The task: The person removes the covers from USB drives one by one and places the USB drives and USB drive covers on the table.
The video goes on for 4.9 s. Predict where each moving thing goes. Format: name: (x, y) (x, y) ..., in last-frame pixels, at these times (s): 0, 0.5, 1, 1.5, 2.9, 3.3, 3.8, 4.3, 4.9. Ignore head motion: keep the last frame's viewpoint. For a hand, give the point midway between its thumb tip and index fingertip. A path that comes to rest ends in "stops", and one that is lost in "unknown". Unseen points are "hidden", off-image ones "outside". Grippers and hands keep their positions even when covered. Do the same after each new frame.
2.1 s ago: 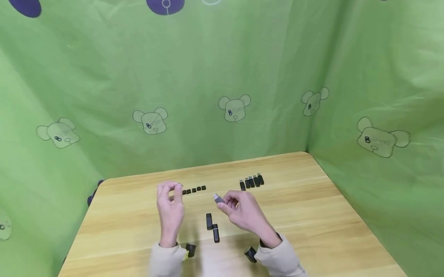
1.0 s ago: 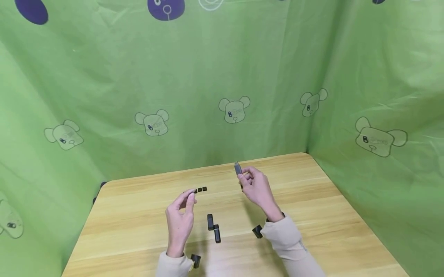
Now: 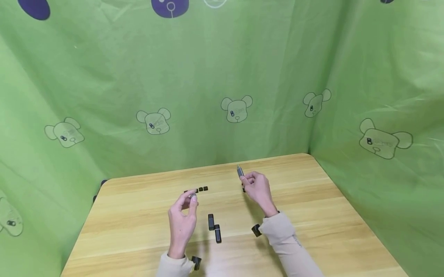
gray USB drive: (241, 172) (241, 178) (239, 183) (239, 187) stops
gray USB cover: (194, 195) (195, 196) (195, 198) (192, 196) (202, 199) (202, 199) (203, 193) (208, 185) (212, 182)
left hand: (208, 193) (210, 194) (211, 195) (207, 195) (215, 200) (215, 199) (216, 193) (218, 185) (224, 181)
right hand: (252, 178) (252, 183) (250, 188) (249, 191) (250, 194) (250, 193) (251, 188) (253, 183) (254, 186)

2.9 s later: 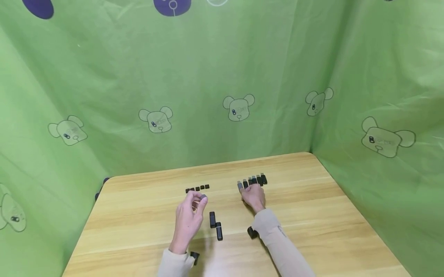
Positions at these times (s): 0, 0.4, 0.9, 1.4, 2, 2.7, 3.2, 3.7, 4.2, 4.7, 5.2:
gray USB cover: (204, 197) (204, 197) (205, 191) (209, 183) (214, 181) (214, 184) stops
left hand: (217, 198) (216, 197) (218, 191) (220, 183) (225, 180) (225, 183) (224, 186) (223, 185) (220, 180) (205, 186) (196, 196)
right hand: (252, 193) (252, 192) (253, 186) (254, 181) (256, 185) (256, 189) (256, 190) (257, 190) (258, 190) (259, 192) (259, 194)

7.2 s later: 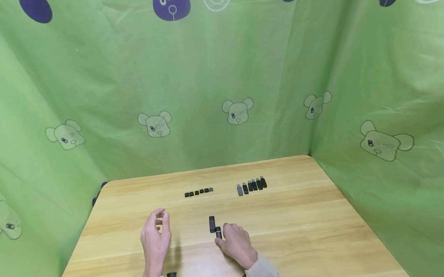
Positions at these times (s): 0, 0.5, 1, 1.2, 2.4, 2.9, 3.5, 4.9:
black USB drive with silver band: (219, 235) (222, 235) (223, 230) (225, 221) (227, 199) (221, 204) (221, 205) (230, 216)
black USB cover: (218, 229) (218, 230) (220, 224) (223, 214) (223, 191) (217, 195) (216, 197) (161, 190)
left hand: (177, 210) (175, 211) (180, 210) (186, 208) (219, 194) (228, 195) (229, 197) (175, 186)
right hand: (231, 238) (235, 237) (235, 233) (236, 226) (237, 205) (232, 208) (230, 212) (242, 222)

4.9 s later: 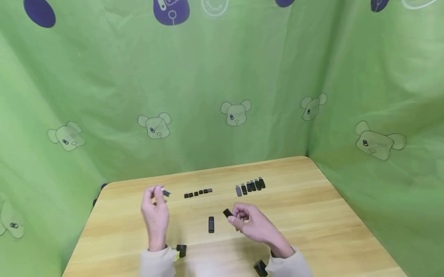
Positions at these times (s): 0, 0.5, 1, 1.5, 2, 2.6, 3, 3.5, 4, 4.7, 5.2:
black USB drive with silver band: (228, 214) (229, 206) (218, 205) (214, 206) (214, 204) (214, 204) (213, 201) (216, 199) (233, 197) (234, 175) (235, 170)
black USB cover: (161, 189) (175, 191) (195, 190) (202, 193) (207, 195) (208, 196) (209, 195) (211, 196) (202, 195) (190, 194) (186, 195)
left hand: (175, 186) (189, 190) (208, 189) (214, 190) (218, 193) (218, 194) (220, 194) (225, 196) unknown
right hand: (241, 220) (242, 213) (230, 211) (226, 212) (226, 211) (225, 210) (226, 207) (225, 204) (240, 200) (242, 176) (245, 175)

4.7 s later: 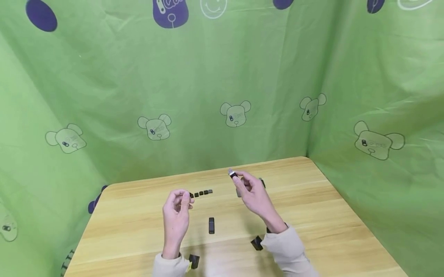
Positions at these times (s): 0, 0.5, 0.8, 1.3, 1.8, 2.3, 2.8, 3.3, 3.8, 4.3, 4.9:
black USB drive with silver band: (234, 176) (235, 171) (234, 171) (232, 177) (232, 182) (233, 191) stops
black USB cover: (190, 195) (187, 196) (186, 196) (183, 196) (183, 197) (185, 197) (186, 197) (189, 196) (196, 192) (206, 185) (217, 187)
left hand: (200, 192) (199, 194) (198, 194) (198, 193) (197, 193) (199, 195) (199, 195) (201, 195) (208, 190) (217, 184) (229, 185)
right hand: (242, 177) (245, 175) (244, 175) (243, 182) (243, 186) (243, 194) (243, 198) (243, 195) (243, 183) (246, 178) (249, 186)

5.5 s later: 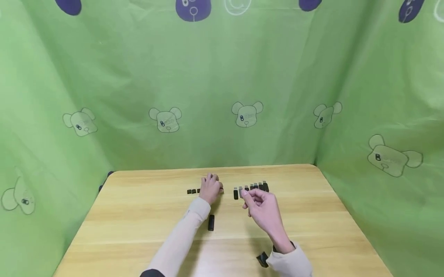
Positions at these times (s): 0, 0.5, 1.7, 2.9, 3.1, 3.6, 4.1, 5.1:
left hand: (234, 189) (232, 189) (213, 189) (190, 201) (189, 204) (188, 206) (189, 208) unknown
right hand: (253, 195) (257, 195) (256, 195) (245, 203) (242, 204) (230, 214) (224, 223) (227, 225)

